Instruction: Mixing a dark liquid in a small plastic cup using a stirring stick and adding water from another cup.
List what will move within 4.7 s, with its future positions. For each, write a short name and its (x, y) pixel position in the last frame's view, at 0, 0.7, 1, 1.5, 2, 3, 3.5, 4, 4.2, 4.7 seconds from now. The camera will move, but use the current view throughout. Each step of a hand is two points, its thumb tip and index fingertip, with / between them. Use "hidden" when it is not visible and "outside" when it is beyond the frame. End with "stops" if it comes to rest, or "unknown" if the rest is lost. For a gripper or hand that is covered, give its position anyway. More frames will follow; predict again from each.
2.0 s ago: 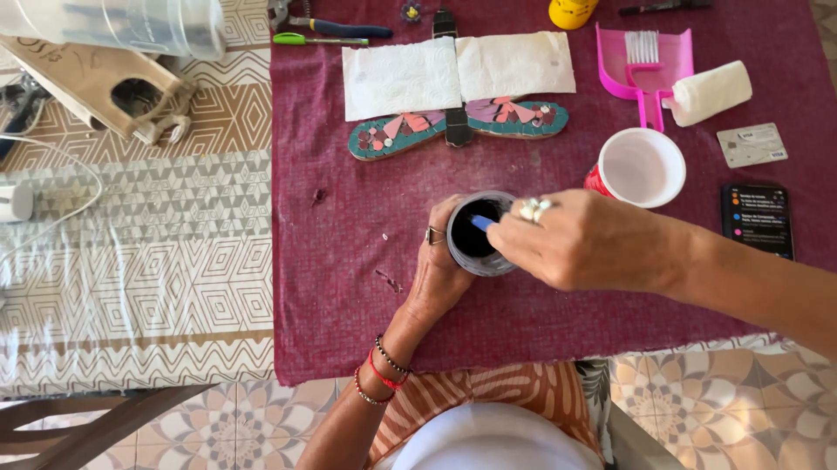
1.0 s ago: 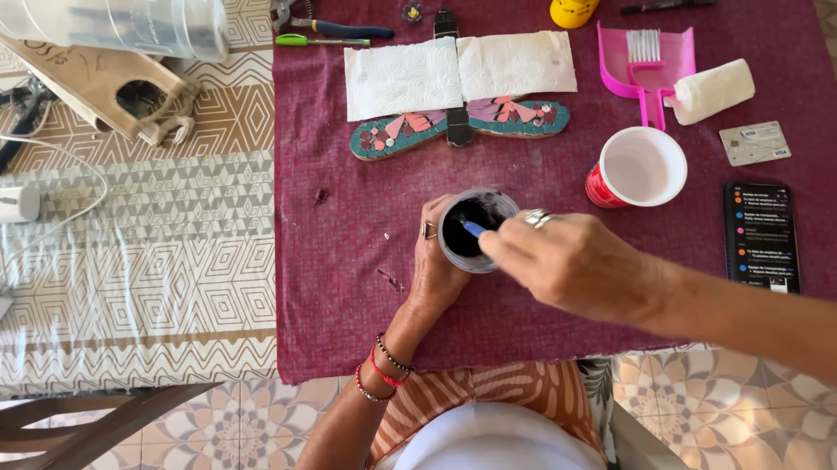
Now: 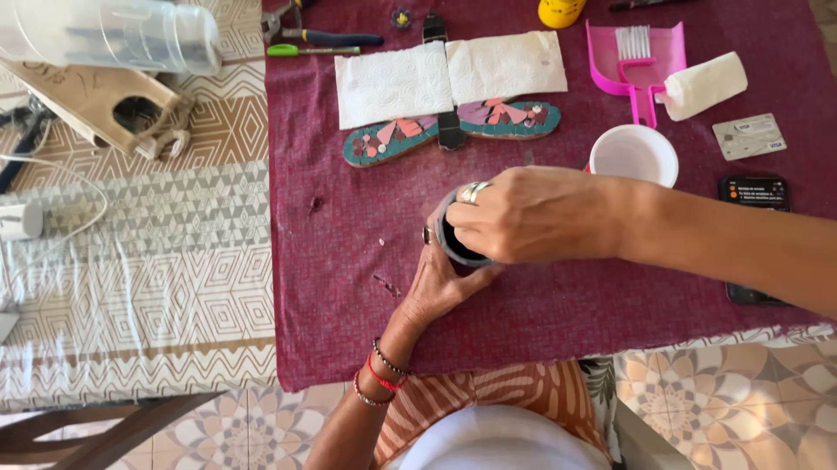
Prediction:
left hand: (495, 267)/(453, 195) (493, 262)/(465, 202) (493, 262)/(469, 208) (497, 261)/(470, 198) (490, 264)/(460, 199) (492, 260)/(461, 201) (492, 261)/(464, 204) (494, 258)/(467, 202) (493, 259)/(465, 203) (492, 258)/(469, 211)
right hand: (480, 223)/(496, 234) (486, 222)/(498, 236) (507, 251)/(505, 264) (500, 244)/(498, 258) (512, 235)/(509, 251) (493, 211)/(509, 223) (508, 215)/(505, 235) (516, 213)/(510, 225) (486, 232)/(489, 245) (475, 225)/(484, 239)

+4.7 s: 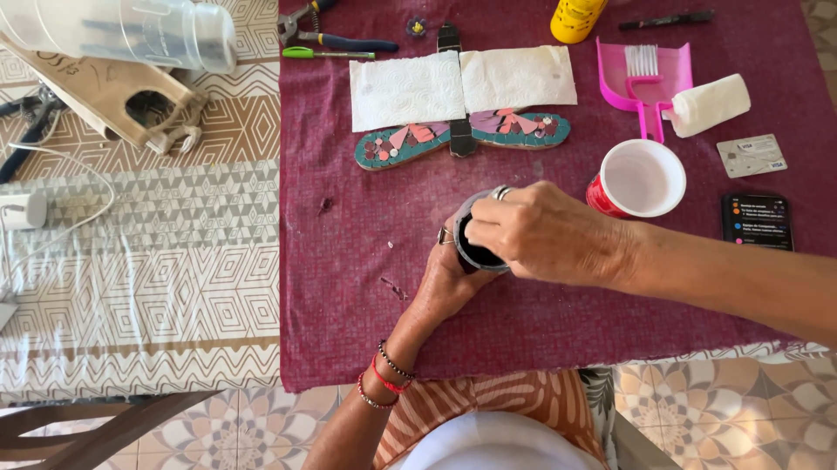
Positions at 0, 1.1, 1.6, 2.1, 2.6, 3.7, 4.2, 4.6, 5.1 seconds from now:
clear plastic cup of dark mixture: (489, 234) (491, 229) (489, 232) (486, 248) (501, 254) stops
blue stirring spoon: hidden hidden hidden (482, 228) (509, 241) (533, 271) (507, 236) (494, 238) (499, 247)
left hand: (500, 266)/(478, 219) (501, 266)/(476, 210) (500, 268)/(476, 213) (487, 249)/(458, 216) (493, 250)/(474, 214) (479, 247)/(469, 216) (494, 263)/(475, 212) (496, 256)/(472, 222) (494, 256)/(466, 218)
right hand: (488, 232)/(496, 246) (509, 242)/(516, 254) (491, 243)/(499, 252) (513, 242)/(502, 243) (538, 258)/(521, 252) (551, 296)/(552, 285) (527, 247)/(516, 248) (517, 256)/(502, 255) (524, 261)/(512, 265)

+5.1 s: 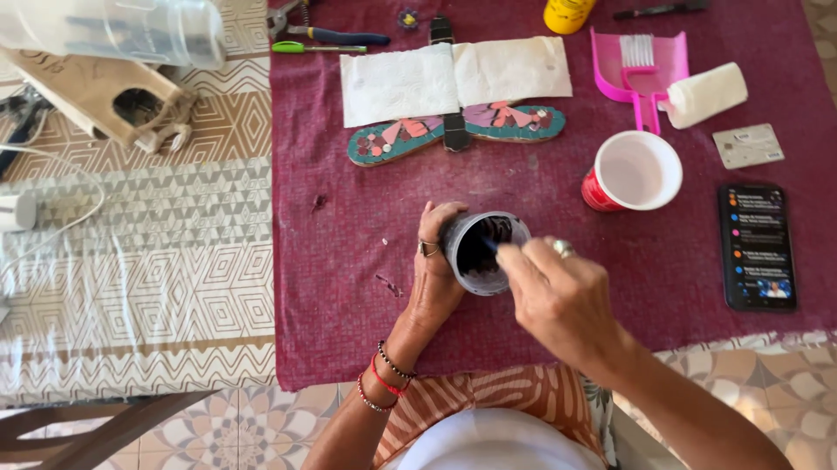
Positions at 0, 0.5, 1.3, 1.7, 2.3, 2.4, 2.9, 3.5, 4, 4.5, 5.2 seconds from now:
blue stirring spoon: (490, 244) (470, 263) (485, 236) (488, 249) (491, 235) (483, 258) (475, 242) (472, 249) (482, 257) (484, 237) (484, 236)
right hand: (515, 258)/(504, 262) (493, 274)/(476, 278) (508, 249)/(494, 245) (505, 262)/(495, 264) (509, 247)/(498, 243) (505, 271)/(495, 273) (496, 259)/(484, 255) (493, 267)/(482, 261) (503, 271)/(493, 275) (505, 258)/(494, 253) (503, 253)/(490, 248)

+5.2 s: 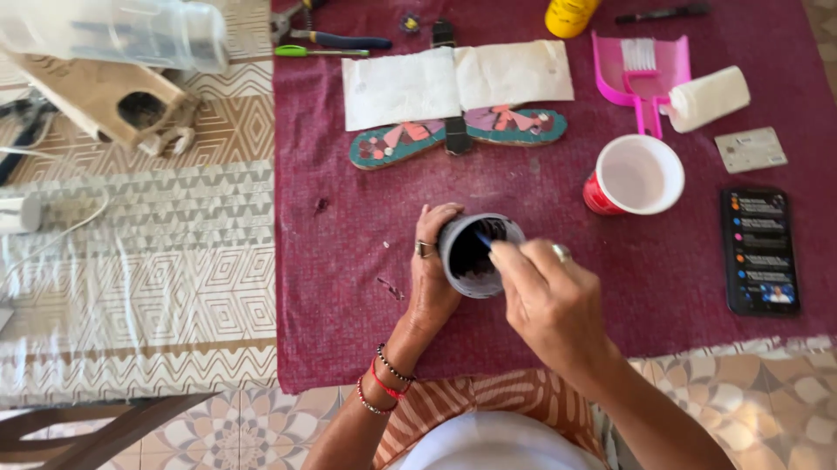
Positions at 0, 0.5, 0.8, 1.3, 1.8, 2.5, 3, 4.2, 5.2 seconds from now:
clear plastic cup of dark mixture: (481, 255) (487, 254) (488, 251) (484, 251) (485, 253) (476, 246) (480, 248) (470, 235) (478, 247)
blue stirring spoon: (484, 239) (471, 256) (470, 263) (489, 239) (474, 251) (501, 282) (483, 270) (524, 242) (475, 239)
left hand: (480, 247)/(454, 216) (485, 251)/(458, 215) (485, 248)/(458, 213) (482, 250)/(453, 213) (481, 249)/(453, 215) (457, 238)/(436, 214) (469, 237)/(441, 213) (448, 238)/(430, 210) (470, 243)/(443, 214)
right hand: (504, 256)/(490, 251) (494, 272)/(479, 272) (491, 276)/(476, 276) (508, 249)/(497, 247) (494, 261)/(482, 257) (525, 304)/(525, 287) (510, 282)/(494, 276) (556, 266)/(558, 254) (494, 251)/(481, 247)

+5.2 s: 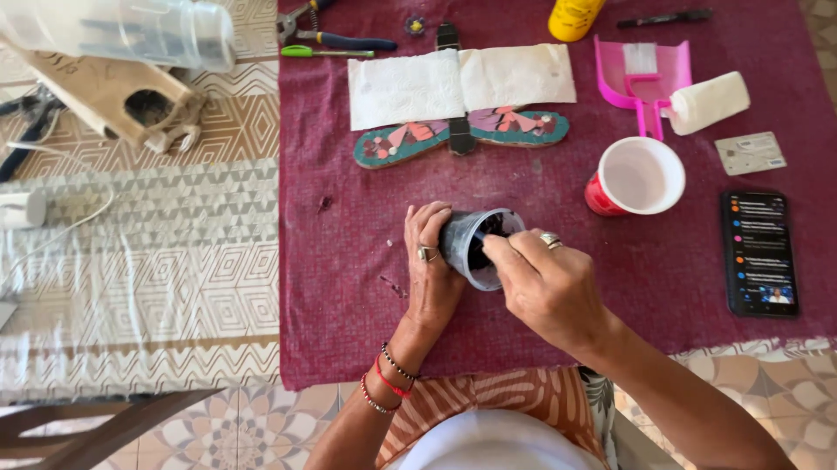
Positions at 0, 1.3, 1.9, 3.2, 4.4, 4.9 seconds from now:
clear plastic cup of dark mixture: (483, 247) (472, 223) (472, 225) (487, 222) stops
blue stirring spoon: (481, 238) (513, 237) (514, 231) (507, 219) (510, 226) (508, 227)
red and white water cup: (636, 178) (636, 178) (636, 178) (634, 174) (564, 169) (558, 171)
left hand: (474, 243)/(449, 213) (476, 248)/(442, 209) (478, 252)/(443, 211) (496, 259)/(459, 211) stops
right hand: (500, 249)/(487, 246) (568, 267)/(563, 255) (567, 260)/(560, 251) (584, 207)/(696, 139) (527, 199)/(620, 126) (523, 199)/(610, 128)

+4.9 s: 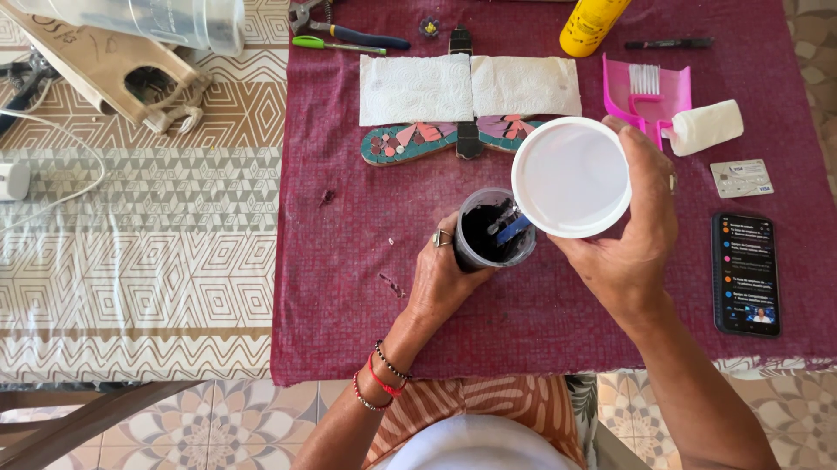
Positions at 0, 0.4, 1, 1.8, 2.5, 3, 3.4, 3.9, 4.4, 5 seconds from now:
clear plastic cup of dark mixture: (494, 230) (488, 229) (485, 243) (480, 247) (488, 253) (487, 238) (485, 249) (488, 243) (487, 245) (480, 240)
blue stirring spoon: (510, 231) (508, 227) (503, 236) (488, 247) (482, 242) (477, 238) (494, 234) (477, 244) (490, 255) (484, 243)
red and white water cup: (572, 178) (621, 159) (659, 178) stops
left hand: (494, 267)/(467, 214) (489, 266)/(458, 214) (485, 252)/(459, 210) (480, 253)/(456, 214) (486, 263)/(475, 216) (483, 257)/(460, 213) (482, 256)/(457, 215) (478, 255)/(458, 213) (478, 252)/(447, 212) (466, 250)/(438, 207)
right hand: (533, 203)/(630, 138) (572, 196)/(677, 123) (615, 201)/(737, 175) (510, 252)/(504, 252) (506, 239)/(515, 246) (498, 241)/(483, 237) (517, 249)/(517, 259) (501, 270)/(499, 267) (512, 250)/(503, 255) (521, 254)/(504, 254)

